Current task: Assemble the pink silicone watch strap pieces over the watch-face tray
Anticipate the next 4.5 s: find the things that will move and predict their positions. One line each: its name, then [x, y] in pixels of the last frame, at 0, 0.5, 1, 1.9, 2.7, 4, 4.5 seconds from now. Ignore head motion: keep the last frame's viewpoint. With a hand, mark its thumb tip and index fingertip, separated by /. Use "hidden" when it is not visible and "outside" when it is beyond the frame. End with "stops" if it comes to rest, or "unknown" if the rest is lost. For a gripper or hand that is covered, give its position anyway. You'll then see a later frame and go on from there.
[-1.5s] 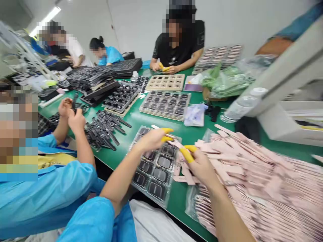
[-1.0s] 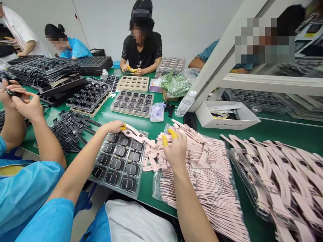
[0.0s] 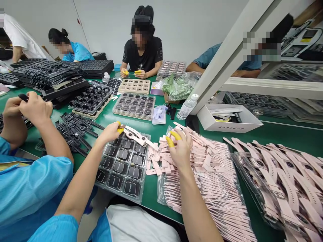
square smartwatch case: [120, 130] [148, 140] [148, 142] [149, 142] [149, 143] [147, 142] [127, 129]
pink silicone strap pieces: [171, 136] [153, 152] [154, 154] [154, 155] [155, 154] [157, 154] [141, 139]
left hand: [121, 130]/[121, 130] [149, 143]/[155, 140] [146, 145]/[156, 141] [146, 145]/[157, 140] [145, 146]/[156, 139] [151, 145]/[153, 139] [130, 123]/[126, 124]
right hand: [169, 139]/[169, 134] [152, 142]/[152, 148] [151, 144]/[153, 150] [152, 143]/[153, 148] [153, 143]/[154, 148] [155, 140]/[154, 147] [148, 143]/[147, 152]

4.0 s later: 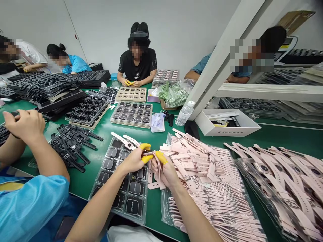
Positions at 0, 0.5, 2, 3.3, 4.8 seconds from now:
square smartwatch case: [147, 153] [126, 140] [149, 157] [118, 146] [117, 144]
pink silicone strap pieces: [158, 167] [141, 151] [154, 170] [128, 151] [125, 149]
left hand: [152, 156]/[153, 150] [128, 134]/[124, 134] [150, 159]/[156, 154] [109, 143]/[112, 144] [145, 153]/[145, 152]
right hand: [155, 152]/[155, 159] [149, 156]/[148, 164] [152, 155]/[156, 162] [163, 153]/[164, 148] unknown

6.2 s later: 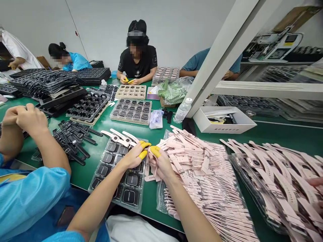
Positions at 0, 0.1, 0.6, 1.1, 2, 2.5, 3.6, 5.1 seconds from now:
square smartwatch case: [146, 149] [146, 150] [146, 151] [143, 146] [145, 150] [145, 150] [145, 150] [136, 148]
pink silicone strap pieces: [154, 162] [155, 163] [153, 163] [153, 163] [150, 163] [151, 163] [149, 162] [145, 153]
left hand: [146, 151]/[153, 146] [147, 152]/[153, 146] [147, 153]/[151, 153] [148, 148]/[147, 145] [140, 153]/[153, 146] [143, 151]/[151, 145] [144, 151]/[153, 146] [125, 146]/[127, 147]
right hand: [151, 147]/[153, 151] [152, 146]/[154, 148] [150, 147]/[152, 147] [149, 147]/[149, 153] [145, 152]/[148, 156] [146, 150]/[149, 153] [147, 149]/[150, 153] [150, 156]/[150, 158]

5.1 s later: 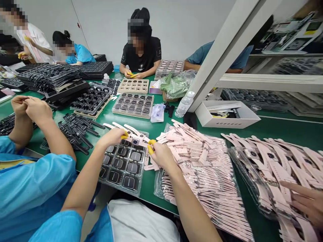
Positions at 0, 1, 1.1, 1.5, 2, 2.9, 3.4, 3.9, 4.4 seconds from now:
pink silicone strap pieces: [145, 145] [149, 150] [149, 150] [149, 150] hidden hidden hidden hidden hidden
square smartwatch case: hidden [124, 140] [125, 140] [132, 132] [145, 141] [147, 140] [146, 141] [136, 132] [146, 140]
pink silicone strap pieces: hidden [171, 136] [172, 135] [167, 136] [150, 153] [153, 151] [152, 152] [146, 142] [150, 152]
left hand: [126, 138]/[128, 139] [126, 144]/[125, 143] [127, 143]/[125, 142] [133, 135]/[134, 134] [140, 145]/[152, 139] [147, 141]/[154, 139] [148, 143]/[151, 142] [139, 130]/[135, 130] [147, 141]/[150, 137]
right hand: [150, 147]/[149, 150] [170, 138]/[169, 137] [170, 138]/[170, 137] [166, 135]/[166, 135] [145, 142]/[146, 148] [152, 137]/[153, 139] [151, 138]/[152, 139] [145, 141]/[145, 149] [148, 139]/[149, 144]

